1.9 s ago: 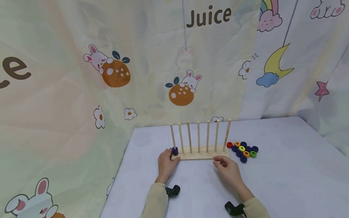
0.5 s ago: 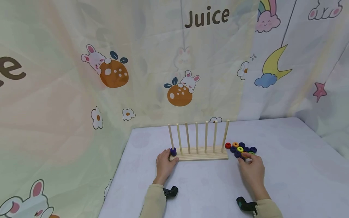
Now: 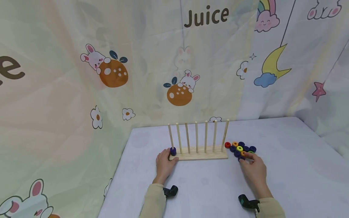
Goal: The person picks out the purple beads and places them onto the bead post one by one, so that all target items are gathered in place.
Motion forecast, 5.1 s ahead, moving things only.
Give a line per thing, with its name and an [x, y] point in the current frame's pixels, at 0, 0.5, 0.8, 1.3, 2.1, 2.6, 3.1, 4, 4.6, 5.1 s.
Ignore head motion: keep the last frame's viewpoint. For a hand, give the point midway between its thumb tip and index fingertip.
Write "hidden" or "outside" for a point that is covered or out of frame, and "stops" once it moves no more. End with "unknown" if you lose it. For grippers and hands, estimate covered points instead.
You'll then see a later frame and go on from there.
purple bead: [242, 158] [241, 159] [240, 160] [239, 159] [230, 157] [225, 158] [219, 158] [209, 155] [204, 151] [200, 146]
right hand: [246, 159] [244, 160] [242, 161] [242, 161] [232, 158] [227, 160] [221, 159] [210, 156] [205, 151] [201, 148]

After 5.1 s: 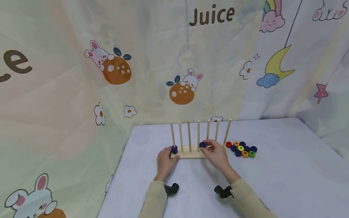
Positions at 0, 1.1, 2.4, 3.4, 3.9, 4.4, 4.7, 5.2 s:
purple bead: [202, 145] [192, 137] [181, 128] [176, 122] [173, 121] [172, 120] [172, 123] [172, 124]
right hand: [203, 147] [193, 138] [181, 129] [176, 123] [173, 121] [172, 121] [172, 124] [172, 125]

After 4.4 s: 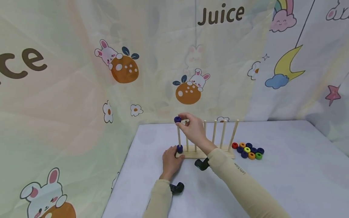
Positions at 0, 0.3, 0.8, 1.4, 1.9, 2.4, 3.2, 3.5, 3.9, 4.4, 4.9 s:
purple bead: [178, 120] [178, 123] [178, 124] [180, 144] stops
right hand: [178, 121] [179, 123] [179, 124] [179, 125] [182, 128] [189, 140] [199, 152] [203, 154] [211, 154] [220, 155] [224, 156]

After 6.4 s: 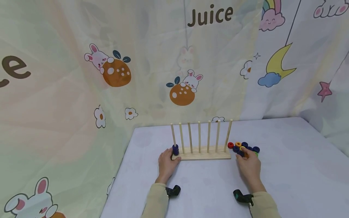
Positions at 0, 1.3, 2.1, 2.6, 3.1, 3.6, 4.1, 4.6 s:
purple bead: [240, 154] [236, 157] [230, 156] [224, 157] [218, 158] [212, 159] [208, 159] [205, 160]
right hand: [242, 152] [237, 158] [232, 157] [225, 158] [219, 159] [213, 160] [210, 160] [205, 161]

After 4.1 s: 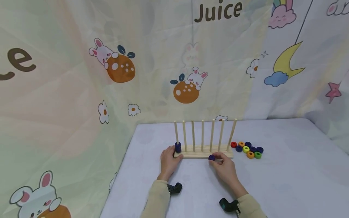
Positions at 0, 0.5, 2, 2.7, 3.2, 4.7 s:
purple bead: [212, 158] [208, 159] [194, 147] [189, 140] [186, 135] [177, 121]
right hand: [212, 159] [208, 160] [194, 149] [188, 142] [186, 137] [178, 122]

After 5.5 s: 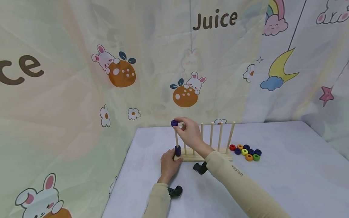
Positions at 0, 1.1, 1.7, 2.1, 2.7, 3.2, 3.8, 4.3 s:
purple bead: [174, 124] [175, 126] [177, 144] stops
right hand: [175, 124] [176, 126] [176, 127] [180, 126] [190, 138] [197, 149] [208, 155] [218, 155]

